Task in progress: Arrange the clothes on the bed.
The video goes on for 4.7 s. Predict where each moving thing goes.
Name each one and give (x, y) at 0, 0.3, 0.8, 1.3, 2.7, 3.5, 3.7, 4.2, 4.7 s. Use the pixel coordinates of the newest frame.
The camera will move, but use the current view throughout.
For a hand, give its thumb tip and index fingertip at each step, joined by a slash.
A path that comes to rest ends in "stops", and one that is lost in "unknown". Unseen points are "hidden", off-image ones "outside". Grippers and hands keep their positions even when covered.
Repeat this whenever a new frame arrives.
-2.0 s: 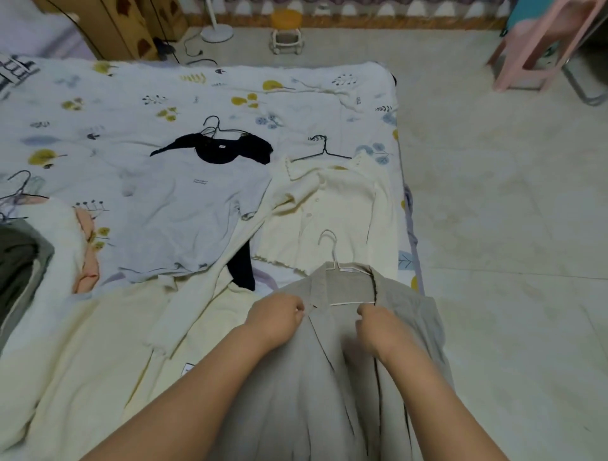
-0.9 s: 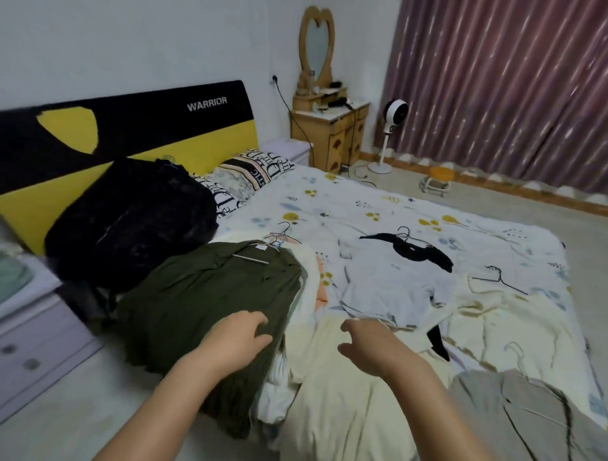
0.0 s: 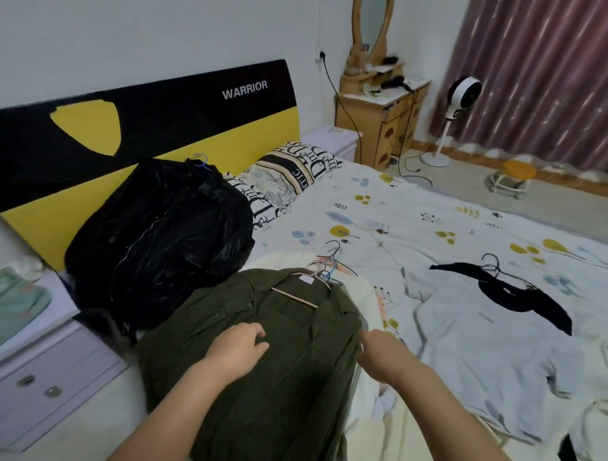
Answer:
dark green corduroy shirt on pink hanger: (266, 366) (266, 366) (266, 366) (284, 323) (63, 345) outside hidden hidden hidden
left hand: (268, 339)/(266, 326) (269, 302)/(268, 296) (274, 278)/(278, 265) (282, 273)/(283, 269) (98, 235)/(82, 239) outside outside unknown
right hand: (361, 350)/(360, 345) (343, 322)/(346, 320) (327, 302)/(338, 282) (331, 303)/(335, 294) (210, 285)/(226, 282) unknown

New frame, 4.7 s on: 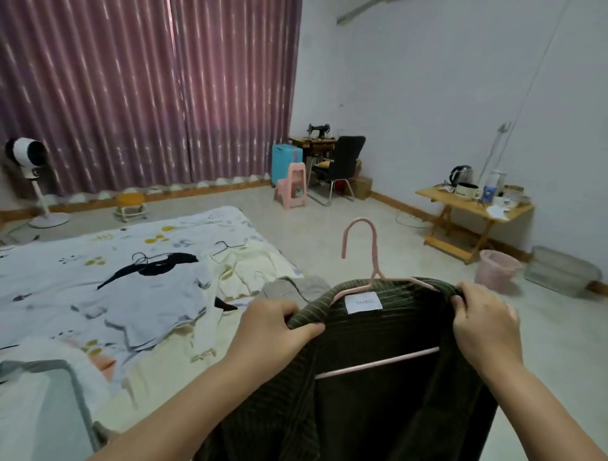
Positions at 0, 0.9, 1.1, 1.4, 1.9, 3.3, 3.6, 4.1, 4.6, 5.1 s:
dark green corduroy shirt on pink hanger: (366, 394) (332, 275) (321, 267) (301, 277) (294, 315) (271, 305) stops
left hand: (323, 323)/(295, 339) (312, 247)/(307, 252) (300, 242)/(297, 245) (277, 251)/(275, 255) (264, 294)/(257, 287) (178, 285)/(174, 289) (78, 349)/(64, 353) outside outside outside
right hand: (457, 297)/(454, 305) (368, 232)/(368, 234) (347, 230)/(347, 231) (319, 256)/(324, 246) (297, 295)/(300, 286) (213, 269)/(207, 268) (146, 318)/(138, 311) (26, 390)/(21, 379) outside outside

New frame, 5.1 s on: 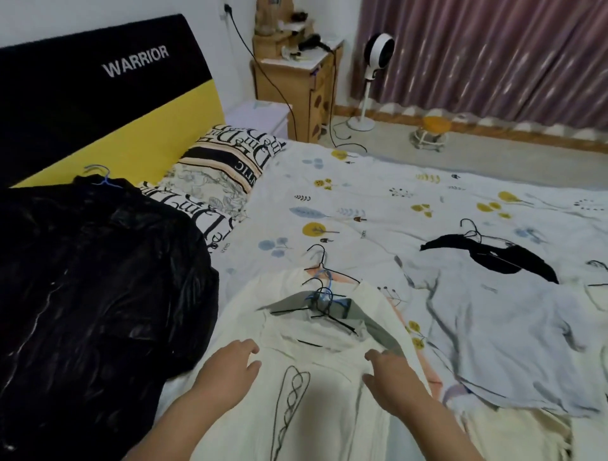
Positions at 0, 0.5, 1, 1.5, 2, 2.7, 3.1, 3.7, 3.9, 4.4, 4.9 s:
cream lace-up top on black hanger: (299, 399) (299, 399) (295, 400) (298, 406) outside outside outside hidden hidden outside outside
left hand: (259, 352)/(260, 340) (262, 321)/(266, 303) (269, 316)/(265, 311) (260, 313)/(248, 321) outside unknown
right hand: (363, 369)/(365, 356) (353, 345)/(365, 326) (353, 348)/(358, 351) (379, 355)/(386, 360) outside unknown

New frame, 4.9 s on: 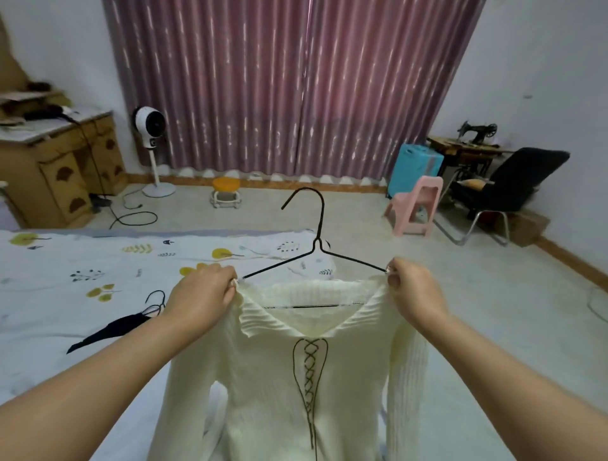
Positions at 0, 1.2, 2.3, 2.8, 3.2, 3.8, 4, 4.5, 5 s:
cream lace-up top on black hanger: (309, 371) (282, 397) stops
left hand: (232, 277)/(232, 276) (243, 390)/(241, 373) unknown
right hand: (398, 275)/(391, 272) (307, 385)/(305, 375) unknown

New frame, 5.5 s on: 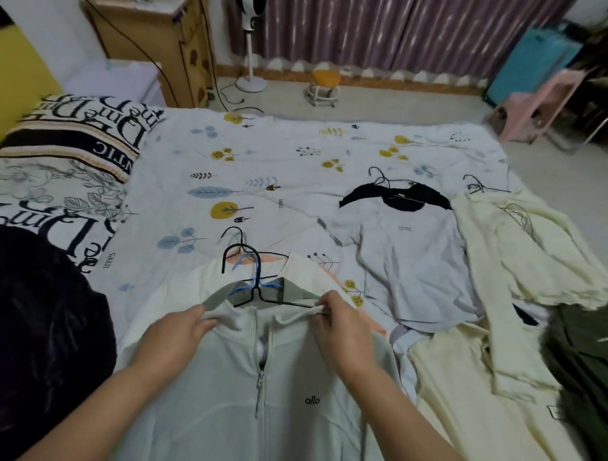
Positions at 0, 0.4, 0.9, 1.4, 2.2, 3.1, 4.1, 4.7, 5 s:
pale mint zip top on black hanger: (261, 399) outside hidden hidden hidden (285, 205) (122, 204) (120, 209) (120, 209)
left hand: (216, 313)/(205, 327) (238, 359)/(217, 385) unknown
right hand: (314, 309)/(316, 303) (445, 371)/(431, 321) unknown

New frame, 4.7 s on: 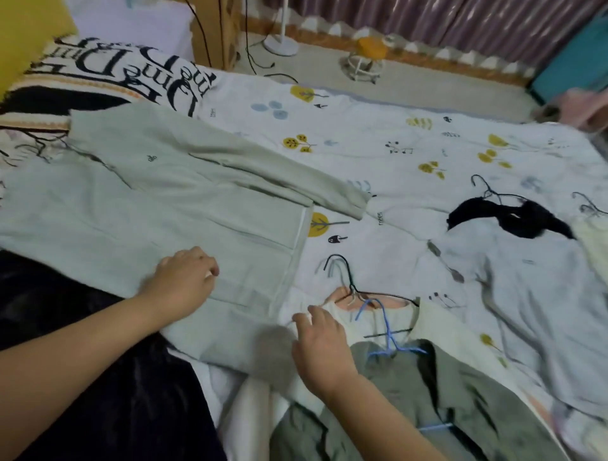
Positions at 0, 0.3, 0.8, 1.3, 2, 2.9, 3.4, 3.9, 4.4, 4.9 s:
gray-green shirt on blue hanger: (427, 409) (427, 409) (427, 409) outside hidden hidden hidden hidden hidden hidden
left hand: (212, 269)/(220, 266) (315, 347)/(319, 338) (353, 383)/(343, 346) (424, 400)/(398, 401) unknown
right hand: (298, 334)/(294, 310) (374, 372)/(367, 350) (441, 370)/(439, 349) (555, 414)/(557, 402) unknown

